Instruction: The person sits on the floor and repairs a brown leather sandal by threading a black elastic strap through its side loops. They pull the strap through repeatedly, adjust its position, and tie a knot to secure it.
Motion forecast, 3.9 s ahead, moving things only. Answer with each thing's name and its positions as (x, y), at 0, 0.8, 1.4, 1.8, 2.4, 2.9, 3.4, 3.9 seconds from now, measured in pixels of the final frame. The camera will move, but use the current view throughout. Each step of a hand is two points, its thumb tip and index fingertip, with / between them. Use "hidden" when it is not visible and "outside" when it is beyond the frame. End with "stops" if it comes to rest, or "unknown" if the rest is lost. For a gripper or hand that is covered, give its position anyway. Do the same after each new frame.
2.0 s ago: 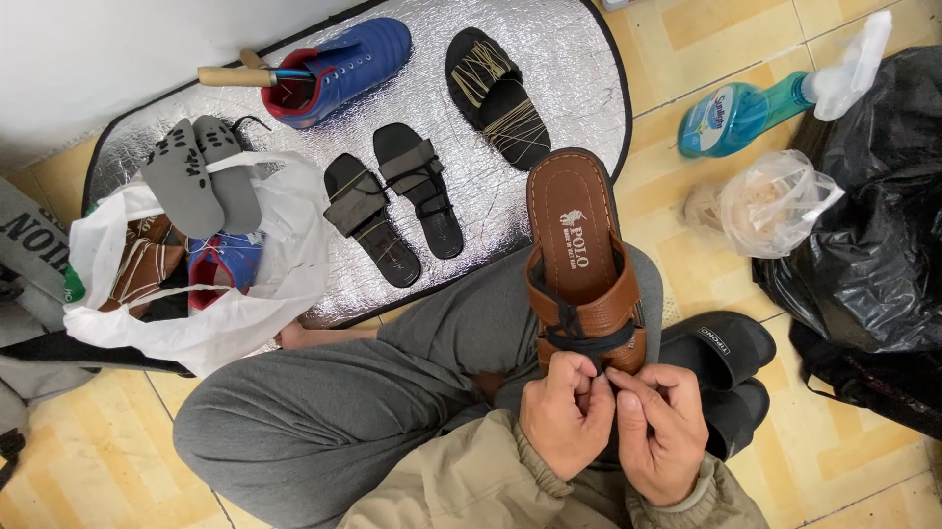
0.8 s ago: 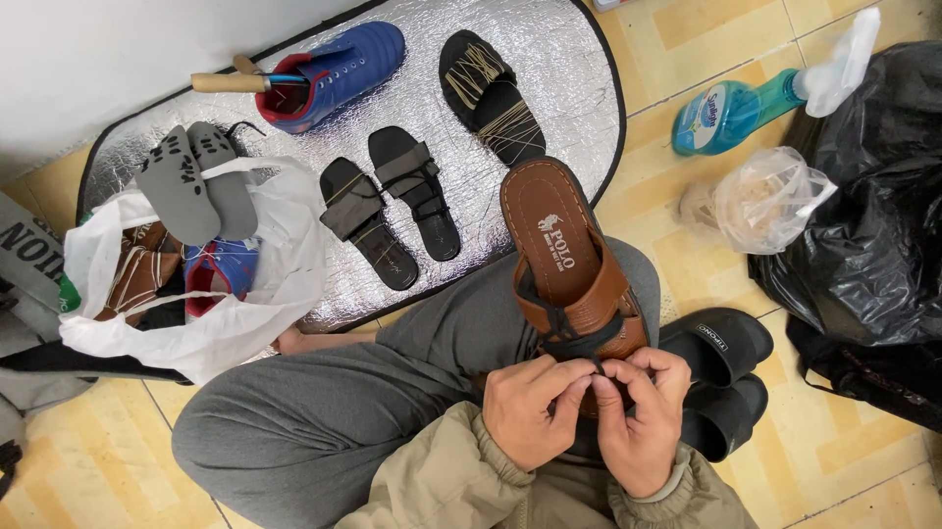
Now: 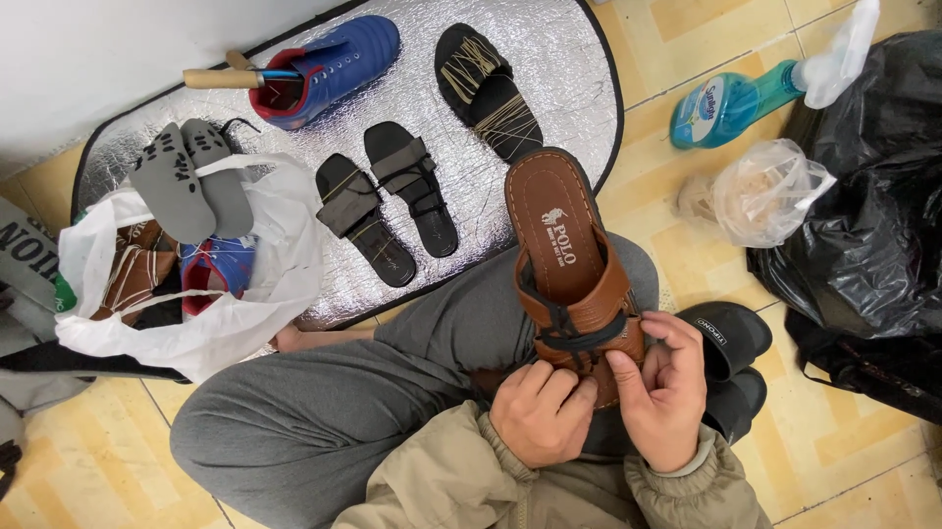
brown leather Polo sandal: (571, 282) (580, 311) (582, 318) (592, 310) (604, 311) stops
black elastic strap: (580, 338) (584, 367) (573, 357) (583, 356) (584, 376) (606, 373) (608, 366) (609, 364)
left hand: (589, 394)/(594, 378) (540, 341)/(554, 305) (556, 351)/(557, 342) (560, 348)/(569, 339) (582, 384)/(579, 368) (592, 377)/(589, 364) (596, 379)/(585, 369) (595, 375)/(581, 367)
right hand: (616, 358)/(645, 329) (619, 394)/(644, 359) (596, 365)/(588, 348) (593, 373)/(595, 350) (596, 379)/(592, 366) (642, 368)/(641, 341) (656, 366)/(672, 364) (647, 359)/(667, 360)

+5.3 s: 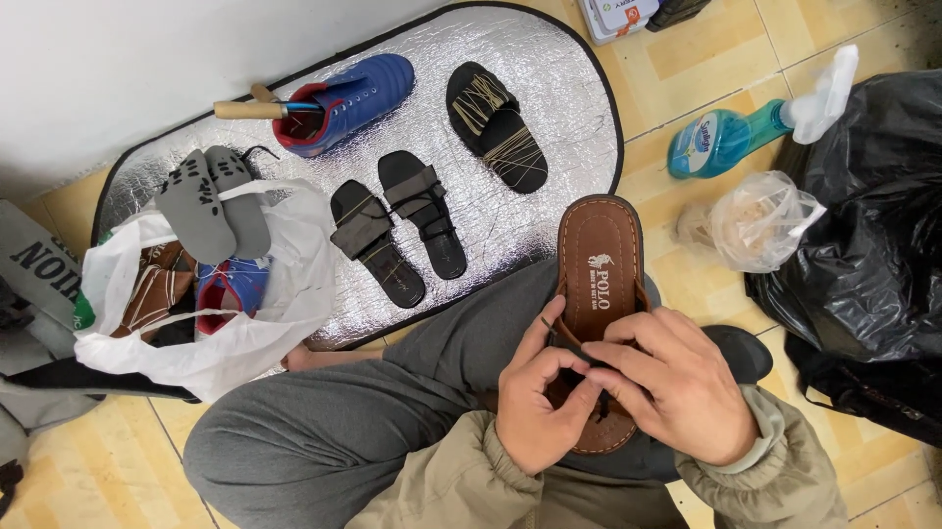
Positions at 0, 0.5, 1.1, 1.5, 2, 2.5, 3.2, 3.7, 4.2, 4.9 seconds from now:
black elastic strap: (595, 373) (600, 377) (604, 389) (606, 391) (605, 381) (615, 382) (614, 384) (624, 387) (621, 370) (611, 379)
left hand: (597, 385)/(588, 377) (595, 391)/(586, 384) (601, 387)/(594, 378) (597, 385)/(591, 376) (590, 381)/(585, 371) (608, 366)/(603, 360) (596, 367)/(601, 349) (612, 358)/(615, 353) (611, 385)/(618, 388) (603, 407)/(601, 407)
right hand: (596, 383)/(589, 349) (603, 373)/(601, 360) (617, 378)/(592, 349) (616, 370)/(606, 362) (608, 360)/(603, 353) (609, 362)/(610, 354) (600, 354)/(601, 351) (602, 360)/(612, 348) (649, 354)/(608, 348) (642, 363)/(594, 355)

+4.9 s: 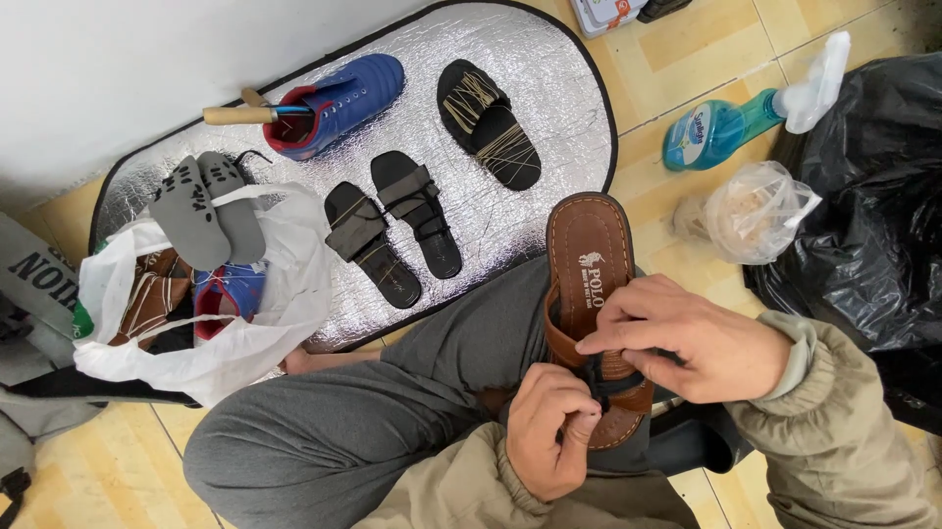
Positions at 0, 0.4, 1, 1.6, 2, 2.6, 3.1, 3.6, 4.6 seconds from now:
left hand: (598, 408)/(597, 408) (547, 377)/(550, 370) (559, 375)/(547, 360) (572, 374)/(579, 360) (576, 360)/(578, 354) (581, 366)/(583, 366) (580, 377)/(579, 373) (572, 377)/(571, 364) (586, 378)/(596, 373)
right hand: (638, 362)/(589, 355) (615, 380)/(582, 359) (606, 372)/(598, 366) (606, 373)/(599, 366) (604, 365)/(603, 360) stops

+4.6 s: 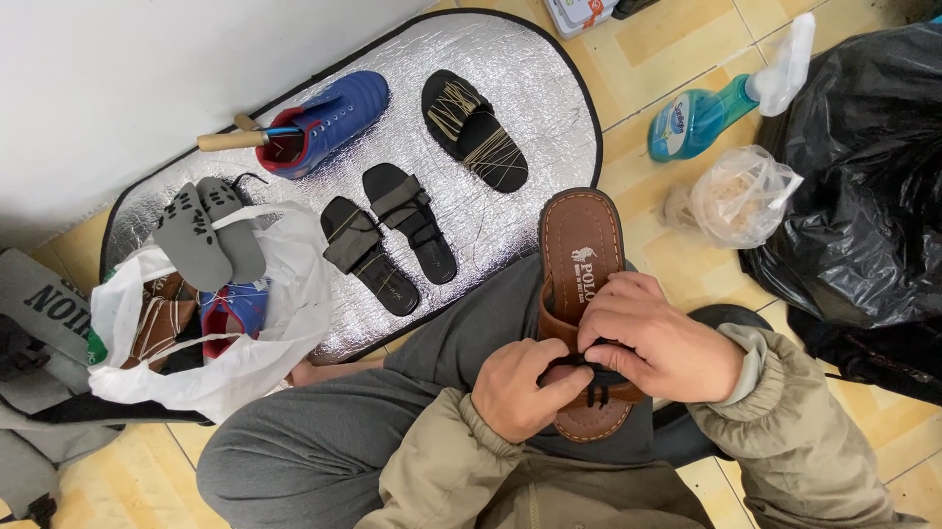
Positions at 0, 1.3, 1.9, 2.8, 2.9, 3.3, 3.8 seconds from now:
brown leather Polo sandal: (586, 316) (586, 315) (530, 327) (369, 312) (366, 314) (351, 305) (350, 305)
black elastic strap: (593, 370) (602, 366) (545, 376) (418, 350) (413, 354) (403, 346) (371, 367)
left hand: (574, 372)/(583, 367) (579, 384)/(591, 383) (460, 308)/(500, 277) (334, 341)/(364, 281) (335, 335)/(366, 280) (315, 331)/(342, 269) (278, 325)/(316, 270)
right hand: (593, 355)/(590, 357) (628, 344)/(606, 325) (575, 334)/(589, 335) (419, 368)/(407, 299) (417, 374)/(401, 296) (415, 368)/(398, 279) (383, 342)/(389, 264)

